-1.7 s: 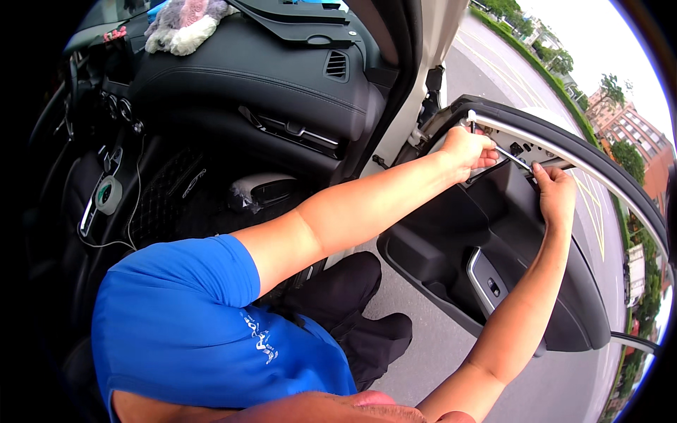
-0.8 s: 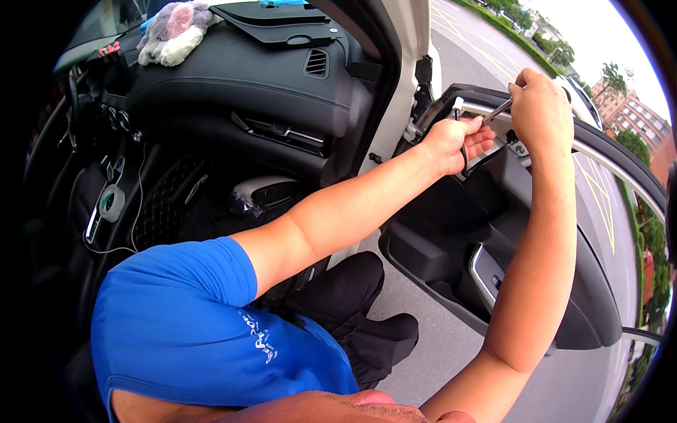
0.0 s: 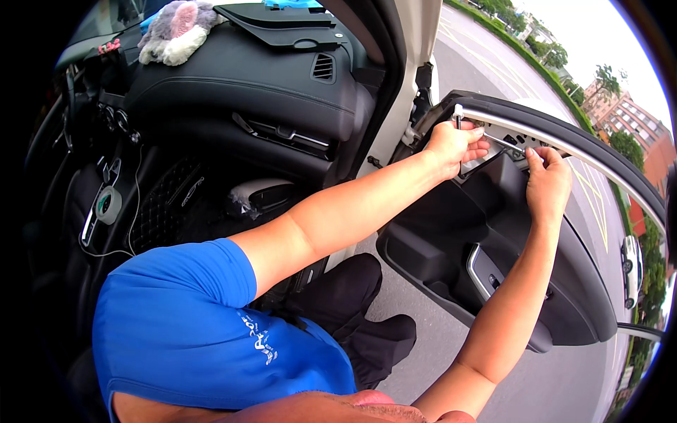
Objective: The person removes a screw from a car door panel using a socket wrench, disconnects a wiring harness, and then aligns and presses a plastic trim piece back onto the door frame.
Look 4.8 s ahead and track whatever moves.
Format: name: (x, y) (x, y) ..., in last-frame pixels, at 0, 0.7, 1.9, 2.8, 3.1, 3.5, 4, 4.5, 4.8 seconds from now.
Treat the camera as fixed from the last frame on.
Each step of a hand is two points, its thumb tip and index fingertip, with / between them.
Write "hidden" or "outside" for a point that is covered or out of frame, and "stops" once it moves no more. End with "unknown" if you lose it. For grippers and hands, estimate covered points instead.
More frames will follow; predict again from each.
metal L-shaped socket wrench: (506, 144) (505, 128) (492, 114) (506, 131) (507, 127) (507, 135) (510, 137) (552, 186) (552, 188)
black cable with white connector: (461, 167) (462, 163) (464, 165) (463, 171) (463, 170) (464, 170) (459, 167) (468, 167) (480, 163)
left hand: (479, 129)/(478, 128) (478, 123)/(481, 126) (473, 122)/(478, 126) (481, 123)/(483, 126) (479, 120)/(479, 121) (481, 126)/(480, 125) (480, 122)/(484, 124) (477, 144)/(484, 142) (468, 154)/(476, 154)
right hand: (530, 150)/(535, 154) (528, 117)/(534, 121) (507, 93)/(517, 92) (533, 120)/(539, 120) (535, 121)/(540, 120) (532, 133)/(538, 133) (539, 138)/(537, 144) (580, 203)/(576, 204) (580, 194)/(576, 197)

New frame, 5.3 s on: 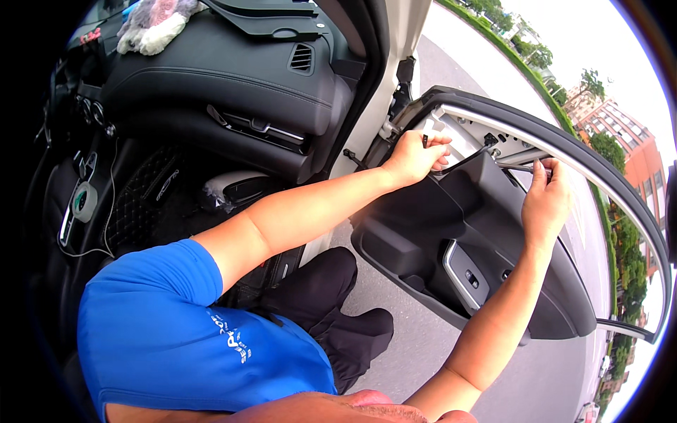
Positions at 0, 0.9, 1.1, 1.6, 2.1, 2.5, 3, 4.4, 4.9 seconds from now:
metal L-shaped socket wrench: (520, 167) (522, 151) (520, 159) (525, 166) (524, 171) (524, 169) (522, 172) (524, 170) (545, 203)
black cable with white connector: (444, 167) (478, 140) (478, 140) (478, 140) (474, 141) (473, 139) (473, 143) (437, 166) (432, 168)
left hand: (446, 149)/(451, 144) (479, 148)/(469, 143) (478, 145)/(467, 143) (478, 146)/(466, 143) (476, 146)/(465, 143) (480, 149)/(463, 141) (476, 149)/(464, 145) (408, 140)/(415, 149) (386, 172)/(404, 167)
right hand: (539, 163)/(544, 165) (538, 131)/(542, 134) (547, 146)/(551, 149) (553, 161)/(553, 163) (552, 168)/(550, 172) (552, 168)/(550, 172) (552, 171)/(550, 175) (549, 170)/(548, 172) (573, 190)/(566, 175)

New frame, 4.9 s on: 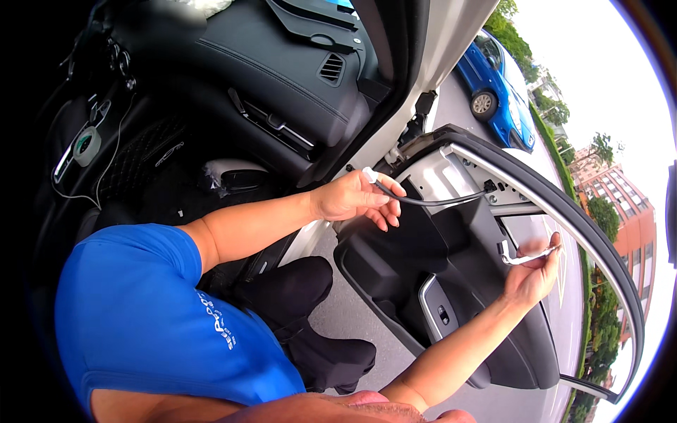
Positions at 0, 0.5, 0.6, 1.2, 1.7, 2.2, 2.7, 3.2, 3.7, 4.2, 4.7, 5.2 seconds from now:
metal L-shaped socket wrench: (529, 256) (512, 243) (505, 238) (491, 235) (489, 248) (487, 256) (490, 288) (493, 283) (490, 289) (482, 290) (487, 289) (489, 282)
black cable with white connector: (428, 202) (424, 198) (425, 201) (449, 191) (468, 189) (465, 183) (453, 186) (452, 187) (464, 196) (457, 189) stops
black interior door panel: (446, 275) (446, 275) (446, 275) (446, 275) (445, 289) (446, 283) (438, 297) (447, 313) (443, 300) (431, 295) (444, 317) (453, 318)
left hand: (385, 196)/(402, 195) (376, 195)/(392, 194) (378, 201)/(396, 197) (405, 197)/(422, 184) (442, 192)/(450, 185) (443, 197)/(455, 192) (435, 211)/(435, 208) (433, 222)/(428, 217) (454, 227)/(449, 223) (451, 226)/(453, 226) (450, 228)/(444, 223) (445, 226)/(440, 223)
right hand: (559, 248)/(554, 233) (508, 239)/(513, 236) (501, 234)/(507, 233) (488, 231)/(492, 233) (488, 240)/(493, 240) (483, 245)/(493, 241) (487, 261)/(494, 252) (498, 256)/(505, 250) (487, 263)/(499, 254) (484, 262)/(494, 253) (487, 264)/(497, 260) (492, 265)/(503, 253)

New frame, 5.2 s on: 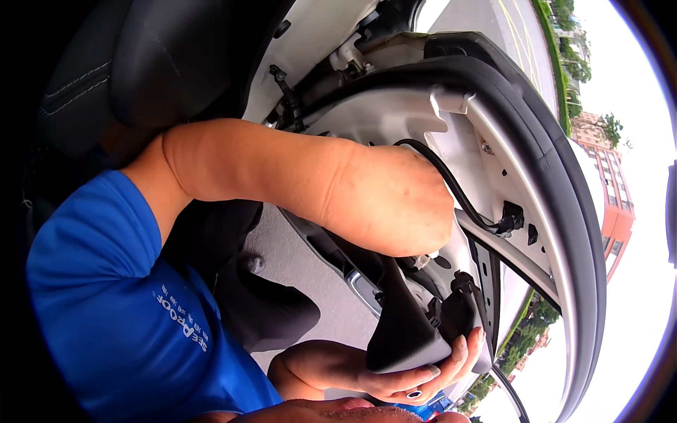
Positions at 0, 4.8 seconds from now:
black cable with white connector: (446, 174) (461, 182)
left hand: (399, 230)/(394, 220) (413, 250)/(411, 238)

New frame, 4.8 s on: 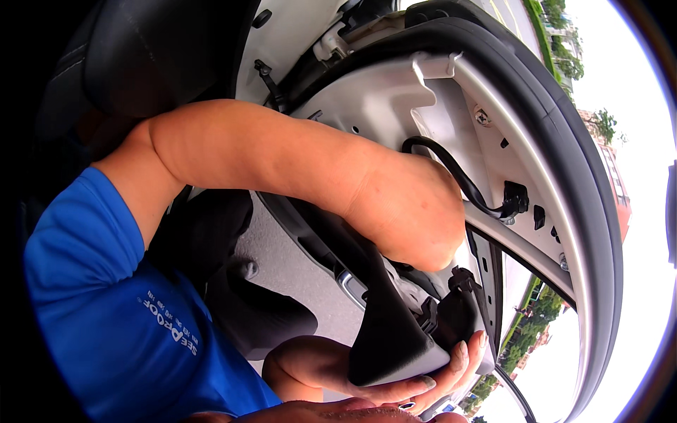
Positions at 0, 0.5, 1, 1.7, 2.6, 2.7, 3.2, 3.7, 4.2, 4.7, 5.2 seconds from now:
metal L-shaped socket wrench: hidden hidden (409, 402) (407, 399) (447, 353) (446, 358) (450, 342) (446, 338) (449, 335) (443, 339) (436, 344)
black cable with white connector: (455, 169) (451, 167) (444, 173) (452, 166) (429, 171) (429, 190) (417, 189) stops
black interior door panel: hidden hidden (382, 308) (375, 311) (379, 302) (387, 302) (417, 307) (406, 299) (374, 289) (381, 272) (382, 273)
left hand: (406, 245)/(404, 232) (408, 247)/(406, 236) (412, 250)/(409, 238) (411, 243)/(406, 231) (391, 191)/(402, 150) (383, 246)/(412, 170) (432, 244)/(453, 215) (418, 258)/(454, 212) (312, 136)/(301, 55) (311, 145)/(313, 109) (306, 137)/(310, 105)

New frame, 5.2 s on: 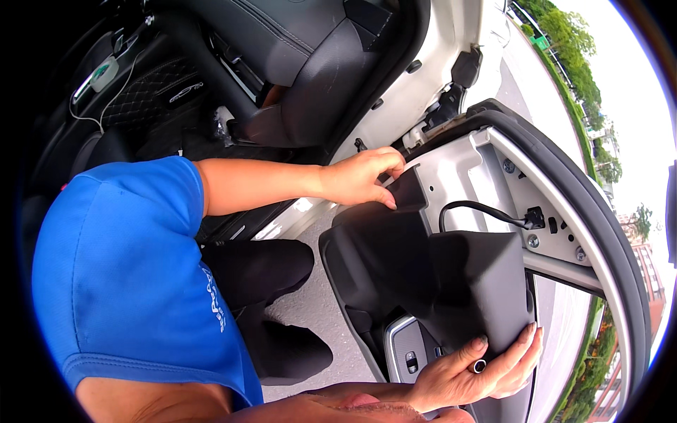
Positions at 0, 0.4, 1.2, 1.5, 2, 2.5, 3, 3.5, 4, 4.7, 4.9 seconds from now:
metal L-shaped socket wrench: (478, 366) (509, 362) (494, 365) (477, 385) (474, 390) (473, 381) (483, 381) (464, 381) (463, 367) hidden hidden
black interior door panel: (434, 307) (408, 298) (411, 309) (418, 308) (466, 342) (472, 343) (486, 345) (487, 337) (479, 330) (521, 385) (524, 389)
black triangular plastic trim piece: hidden outside outside hidden hidden hidden (191, 279) (214, 248) (294, 313) (498, 346) (512, 317)
left hand: (388, 202)/(396, 177) (310, 242)/(330, 220) outside outside (477, 361)/(500, 341) unknown
right hand: (491, 338)/(536, 326) (512, 336)/(540, 320) (507, 335)/(539, 315) (493, 346)/(532, 317) (479, 354)/(507, 323) (473, 350)/(504, 317) (486, 348)/(503, 319) (463, 346)/(502, 316) (458, 338)/(501, 316) (456, 344)/(498, 318) (453, 344)/(501, 317)

